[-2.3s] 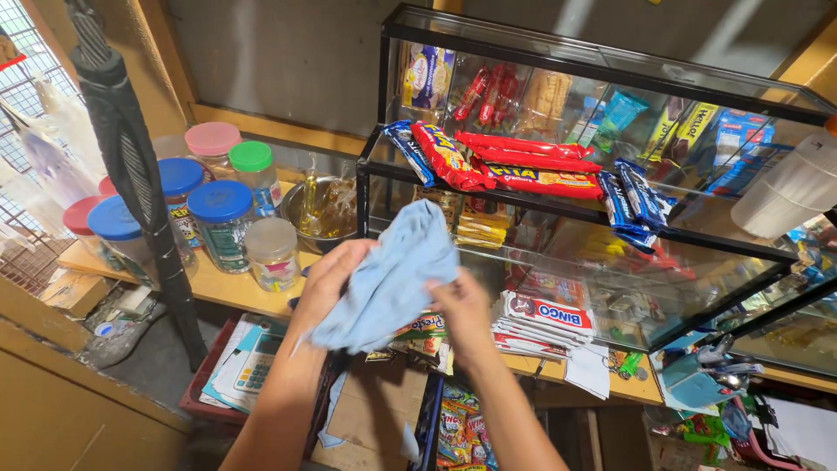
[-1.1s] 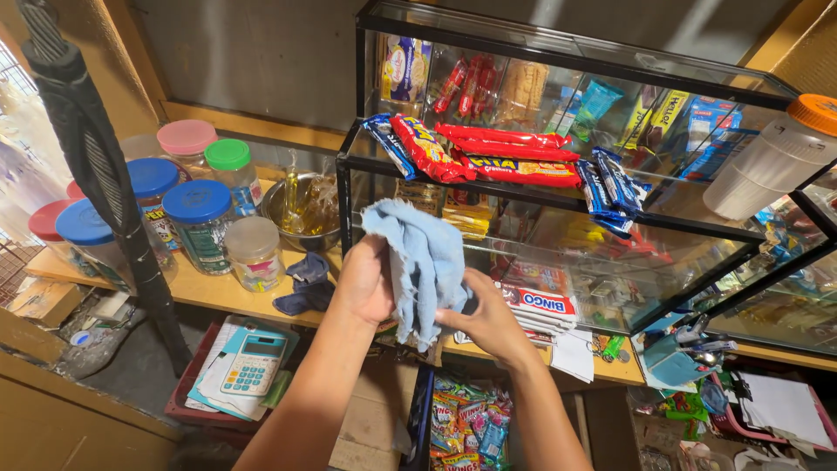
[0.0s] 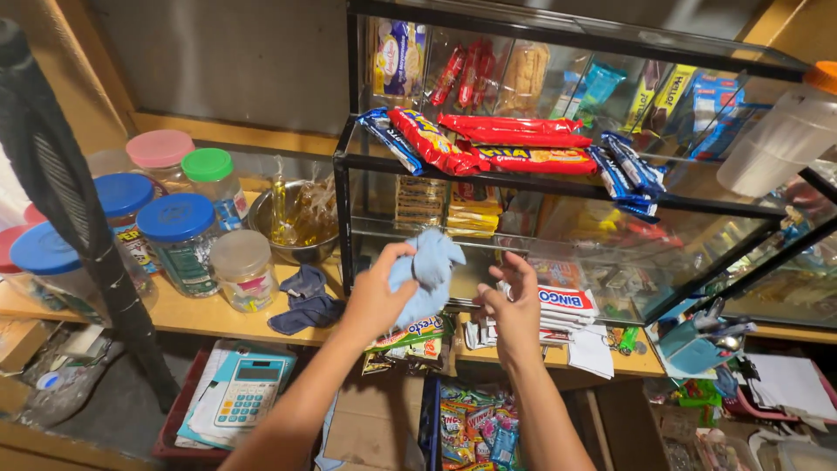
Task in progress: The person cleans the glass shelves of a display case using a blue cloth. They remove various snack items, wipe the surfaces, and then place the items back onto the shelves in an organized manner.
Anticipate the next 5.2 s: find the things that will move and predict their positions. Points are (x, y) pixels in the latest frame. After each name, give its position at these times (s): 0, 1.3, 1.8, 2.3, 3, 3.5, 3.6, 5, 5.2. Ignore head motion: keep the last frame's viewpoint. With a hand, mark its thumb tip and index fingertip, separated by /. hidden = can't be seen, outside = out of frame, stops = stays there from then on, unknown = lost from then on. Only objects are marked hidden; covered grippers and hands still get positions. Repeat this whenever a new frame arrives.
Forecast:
light blue cloth: (426, 272) hidden (391, 248) (405, 274) (438, 265) (430, 267) (429, 273) (430, 276) (480, 349)
left hand: (413, 285)/(408, 256) (482, 240)/(485, 223) (398, 251)/(400, 239) (400, 289)/(410, 285) (442, 288)/(449, 283) (429, 291)/(434, 284) (421, 287)/(426, 282) (425, 298)/(443, 282) (470, 351)/(480, 334)
right hand: (485, 292)/(502, 264) (465, 264)/(472, 258) (461, 273)/(466, 266) (449, 295)/(450, 283) (459, 273)/(466, 265) (446, 259)/(444, 275) (440, 260)/(435, 281) (460, 289)/(459, 273) (512, 320)/(515, 309)

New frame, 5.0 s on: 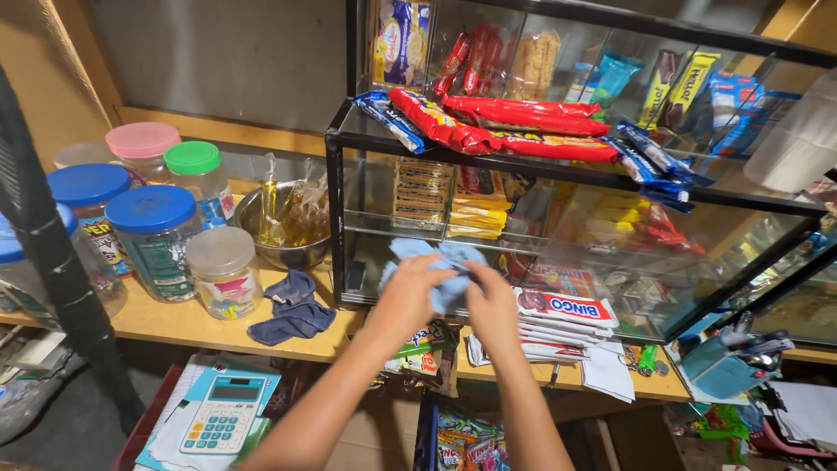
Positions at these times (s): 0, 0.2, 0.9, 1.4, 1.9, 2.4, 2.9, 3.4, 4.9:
light blue cloth: (437, 268) (500, 349) (494, 349) (439, 311) (404, 281) (431, 277) (416, 269) (416, 260) hidden
left hand: (432, 293)/(452, 273) (489, 350)/(500, 330) (466, 275)/(481, 274) (355, 255)/(365, 229) (319, 235)/(325, 216) (365, 252)/(363, 252) (401, 264)/(403, 253) (416, 248)/(414, 239) (463, 197)/(480, 197)
right hand: (471, 284)/(470, 266) (537, 314)/(539, 301) (497, 354)/(497, 333) (497, 315)/(501, 308) (487, 297)/(493, 284) (498, 273)/(497, 260) (433, 273)/(442, 262) (427, 249)/(430, 238) (483, 246)/(474, 240)

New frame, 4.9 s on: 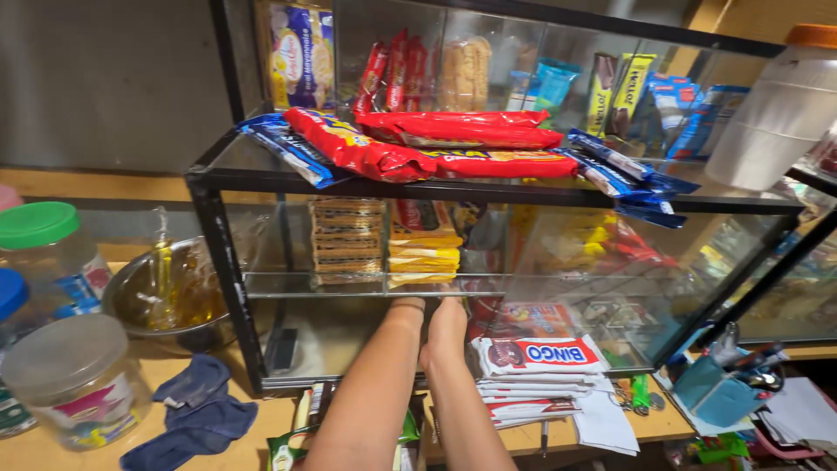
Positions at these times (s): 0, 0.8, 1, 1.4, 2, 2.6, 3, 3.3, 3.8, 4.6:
light blue cloth: hidden hidden hidden hidden (307, 317) (455, 330) (445, 327) (329, 326) (382, 340) (442, 286)
left hand: (414, 225)/(435, 222) (460, 254)/(454, 244) (453, 303)/(448, 287) (409, 268)/(398, 253) (323, 354)/(333, 348) (431, 360)/(446, 355) (412, 353)/(430, 349) (330, 354)/(329, 341) (351, 354)/(357, 334) (445, 308)/(441, 281)
right hand: (446, 284)/(434, 277) (444, 301)/(454, 290) (439, 303)/(454, 292) (428, 306)/(439, 295) (422, 337)/(431, 321) (434, 367)/(444, 344) (445, 350)/(455, 329) (440, 347)/(447, 329) (419, 349)/(432, 316) (458, 314)/(453, 297)

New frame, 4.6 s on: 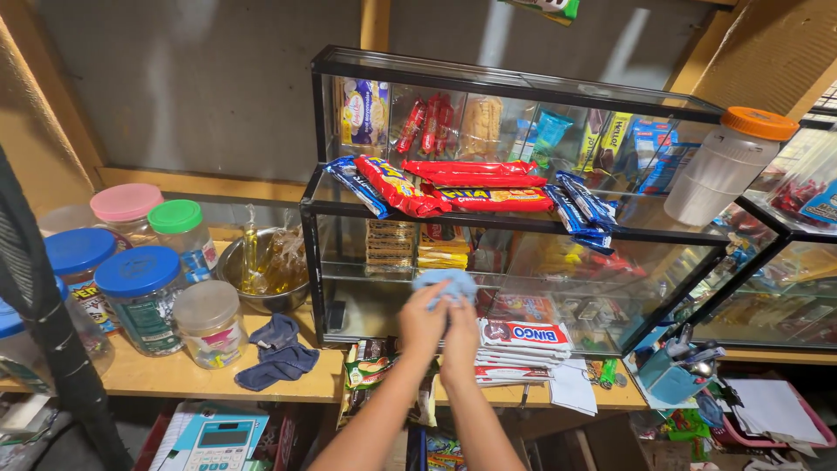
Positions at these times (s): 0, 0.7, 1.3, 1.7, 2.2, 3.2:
light blue cloth: (443, 285) (438, 292) (369, 291) (387, 289) (477, 292) (459, 297)
left hand: (444, 299)/(443, 282) (450, 300)/(448, 284) (364, 298)/(358, 277) (389, 295)/(384, 279) (484, 304)/(482, 285) (474, 304)/(471, 286)
right hand: (451, 303)/(451, 292) (466, 308)/(466, 294) (368, 301)/(371, 285) (417, 299)/(416, 285) (504, 307)/(497, 293) (492, 314)/(485, 300)

